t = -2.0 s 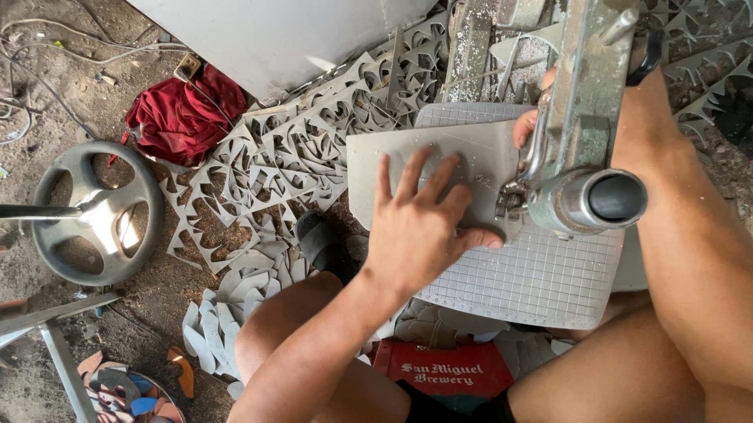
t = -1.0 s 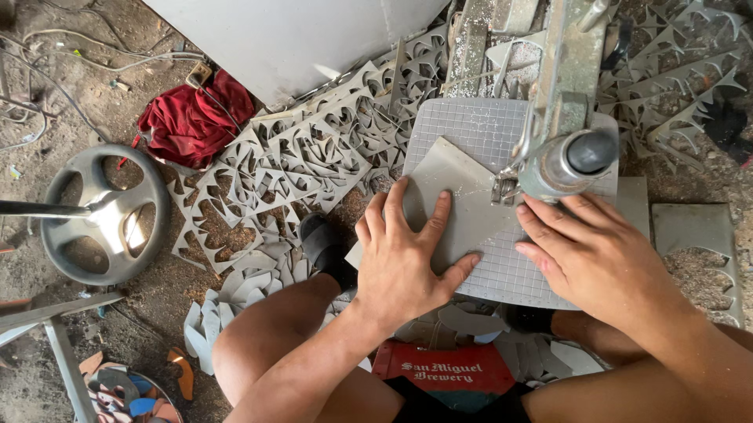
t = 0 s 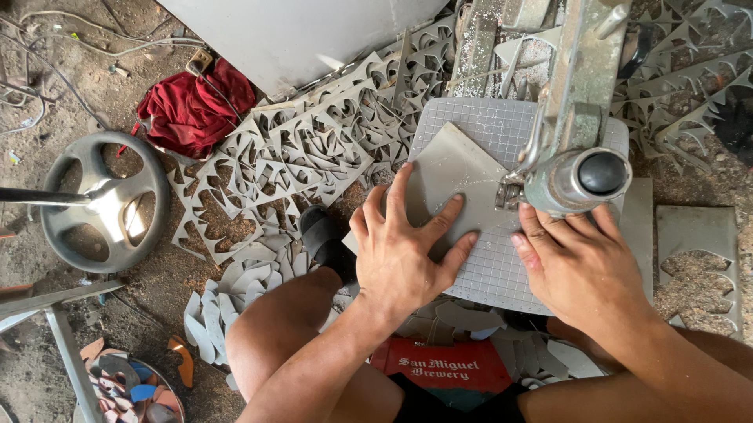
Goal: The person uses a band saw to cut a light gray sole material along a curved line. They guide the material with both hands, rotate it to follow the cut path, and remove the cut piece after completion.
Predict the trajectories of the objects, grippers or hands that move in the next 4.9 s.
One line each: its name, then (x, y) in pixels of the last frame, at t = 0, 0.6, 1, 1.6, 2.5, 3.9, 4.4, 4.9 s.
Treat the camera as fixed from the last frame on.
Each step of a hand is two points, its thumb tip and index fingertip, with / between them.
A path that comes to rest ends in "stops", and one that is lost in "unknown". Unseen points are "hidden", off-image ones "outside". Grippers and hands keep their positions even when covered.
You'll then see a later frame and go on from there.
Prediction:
small light gray sole material piece: (449, 194) (452, 184) (462, 133) (501, 107) (530, 230) (521, 231) (523, 225) (522, 215)
left hand: (473, 240)/(458, 205) (474, 227)/(461, 192) (477, 179)/(467, 143) (470, 303)/(450, 262) (488, 282)/(484, 261) (471, 285)/(467, 268) (478, 276)/(468, 263) (479, 264)/(478, 252)
right hand: (516, 246)/(526, 209) (523, 227)/(528, 207) (541, 204)/(541, 188) (593, 216)/(601, 211) (550, 286)/(558, 217) (502, 292)/(527, 235) (509, 283)/(530, 222) (514, 272)/(530, 213)

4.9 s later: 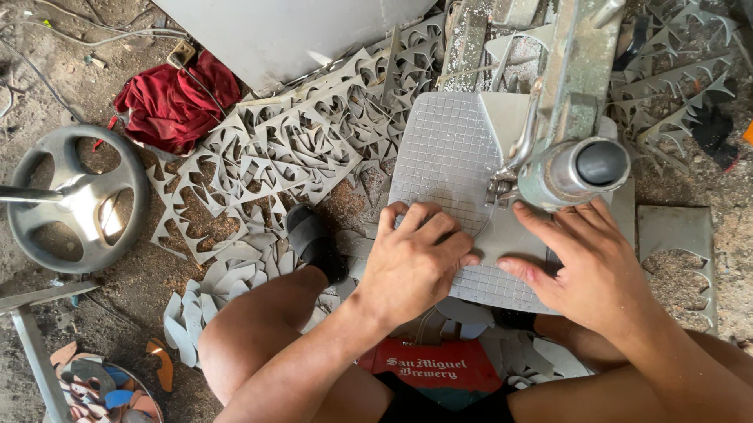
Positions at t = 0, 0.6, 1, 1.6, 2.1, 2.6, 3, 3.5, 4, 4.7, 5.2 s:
small light gray sole material piece: (512, 211) (513, 193) (514, 180) (528, 185) (547, 173) (556, 176) (556, 171) (559, 173) (554, 220) (518, 247) (516, 245)
left hand: (469, 261)/(468, 248) (471, 241)/(471, 232) (473, 230)/(470, 215) (470, 216)/(461, 195) (466, 200)/(465, 172) (472, 183)/(487, 135) (471, 176)/(478, 125) (471, 167)/(476, 108) (471, 248)/(473, 210) (477, 274)/(463, 209) (484, 265)/(470, 209)
right hand: (504, 269)/(520, 209) (508, 251)/(524, 199) (505, 239)/(532, 195) (546, 238)/(557, 209) (533, 226)/(544, 200) (549, 222)/(537, 215) (530, 216)/(549, 194) (530, 226)/(552, 180) (526, 243)/(561, 193) (502, 314)/(524, 266) (500, 305)/(507, 269)

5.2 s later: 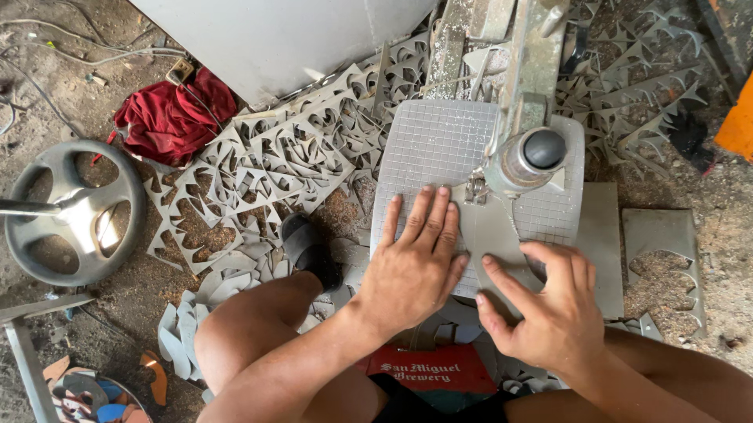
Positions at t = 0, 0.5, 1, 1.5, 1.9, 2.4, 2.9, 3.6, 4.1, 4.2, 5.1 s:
small light gray sole material piece: (497, 241) (498, 230) (500, 225) (502, 215) (500, 215) (500, 208) (498, 213) (497, 226) (496, 217) (496, 216) (495, 203)
left hand: (465, 258)/(450, 206) (460, 237)/(450, 190) (459, 224)/(452, 177) (455, 210)/(452, 165) (453, 204)/(456, 154) (461, 191)/(465, 140) (460, 184)/(468, 138) (471, 278)/(466, 247) (461, 262)/(461, 237) (463, 260)/(460, 234) (470, 233)/(452, 218)
right hand: (481, 297)/(487, 262) (482, 277)/(489, 243) (483, 260)/(495, 222) (480, 246)/(511, 187) (477, 236)/(511, 175) (472, 224)/(512, 168) (465, 244)/(524, 166) (508, 284)/(508, 256) (501, 272)/(501, 243) (497, 271)/(501, 240) (495, 244)/(497, 216)

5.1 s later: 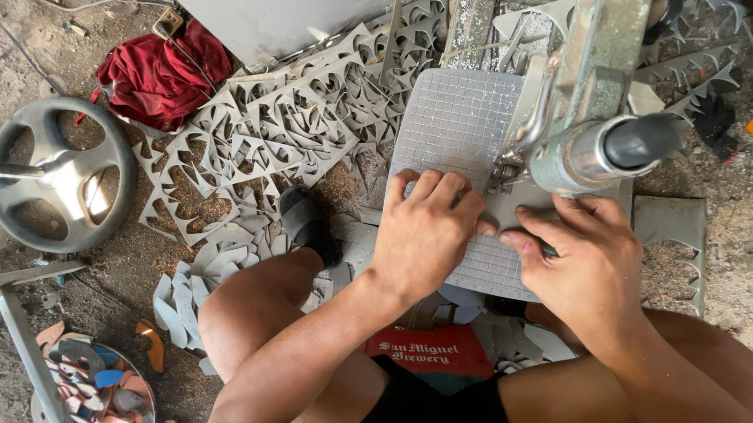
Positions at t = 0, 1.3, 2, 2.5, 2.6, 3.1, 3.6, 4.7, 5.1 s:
small light gray sole material piece: (524, 194) (560, 166) (576, 164) (593, 177) (593, 184) (585, 197) (576, 207) (546, 221) (547, 212)
left hand: (493, 226)/(474, 208) (485, 189)/(470, 156) (485, 225)/(475, 170) (511, 237)/(484, 155) (511, 235)/(485, 149) (515, 228)/(470, 139) (503, 225)/(479, 173) (482, 199)/(468, 174) (479, 193)/(465, 165)
right hand: (518, 238)/(524, 208) (497, 215)/(526, 186) (546, 215)/(560, 138) (525, 219)/(561, 161) (527, 215)/(568, 159) (523, 211)/(558, 174) (511, 213)/(559, 182) (525, 242)/(541, 224) (527, 231)/(542, 208)

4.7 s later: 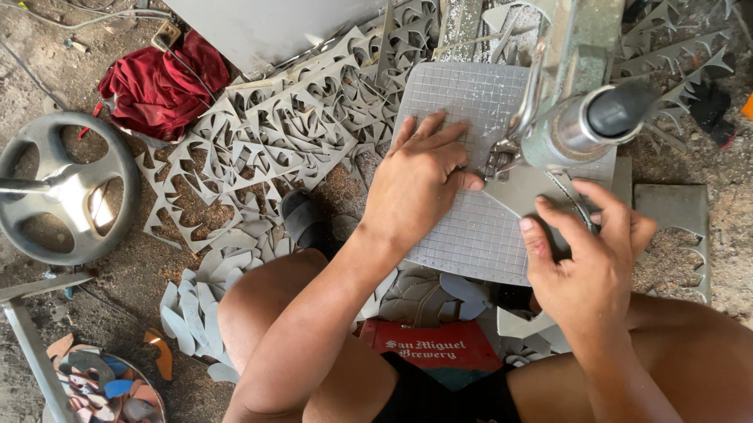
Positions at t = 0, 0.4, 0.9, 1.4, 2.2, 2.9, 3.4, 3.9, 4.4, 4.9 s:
small light gray sole material piece: (544, 206) (544, 197) (541, 182) (575, 134) (714, 176) hidden hidden hidden hidden hidden
large rectangular light gray sheet: (620, 188) (620, 188) (620, 188) (620, 188) (620, 188) (620, 188) outside outside outside (475, 418)
left hand: (479, 187)/(465, 164) (476, 182)/(461, 155) (476, 167)/(462, 137) (468, 106)/(495, 76) outside (469, 281)/(461, 272) (641, 223)/(615, 219) (689, 233)/(666, 235) (607, 335)/(620, 324) (299, 388)/(308, 357)
right hand: (524, 228)/(538, 209) (525, 218)/(539, 194) (526, 203)/(537, 184) (554, 146)/(566, 107) (738, 163)/(726, 171) (702, 274)/(706, 273) (686, 231)/(661, 262) outside unknown

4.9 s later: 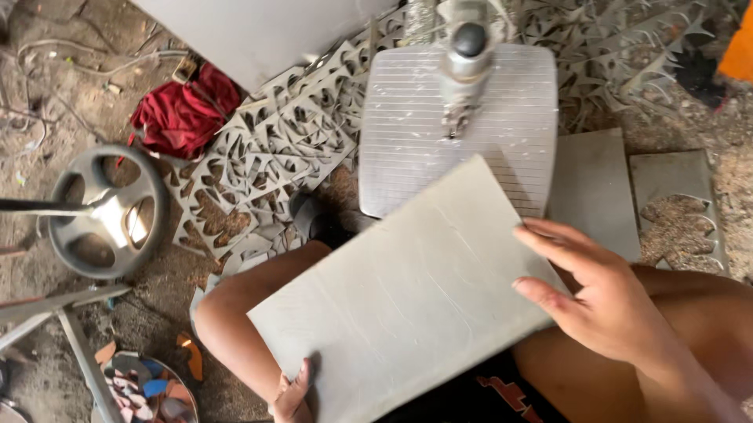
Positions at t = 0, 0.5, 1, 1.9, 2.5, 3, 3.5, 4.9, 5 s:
large rectangular light gray sheet: (406, 294) (397, 262) (398, 242) (342, 164) (337, 129) (340, 126) (339, 127) (340, 109) (340, 107)
left hand: (303, 349)/(313, 328) (325, 338)/(325, 324) (327, 320)/(327, 311) (451, 233)/(413, 150) (427, 220)/(415, 130) (430, 214)/(416, 126) (434, 207)/(416, 125) (429, 189)/(425, 123) (429, 189)/(425, 122)
right hand: (529, 287)/(528, 237) (523, 241)/(507, 213) (524, 226)/(508, 191) (463, 231)/(482, 140) (439, 223)/(472, 137) (448, 219)/(477, 129) (447, 212)/(469, 100) (448, 196)/(468, 64) (448, 196)/(468, 64)

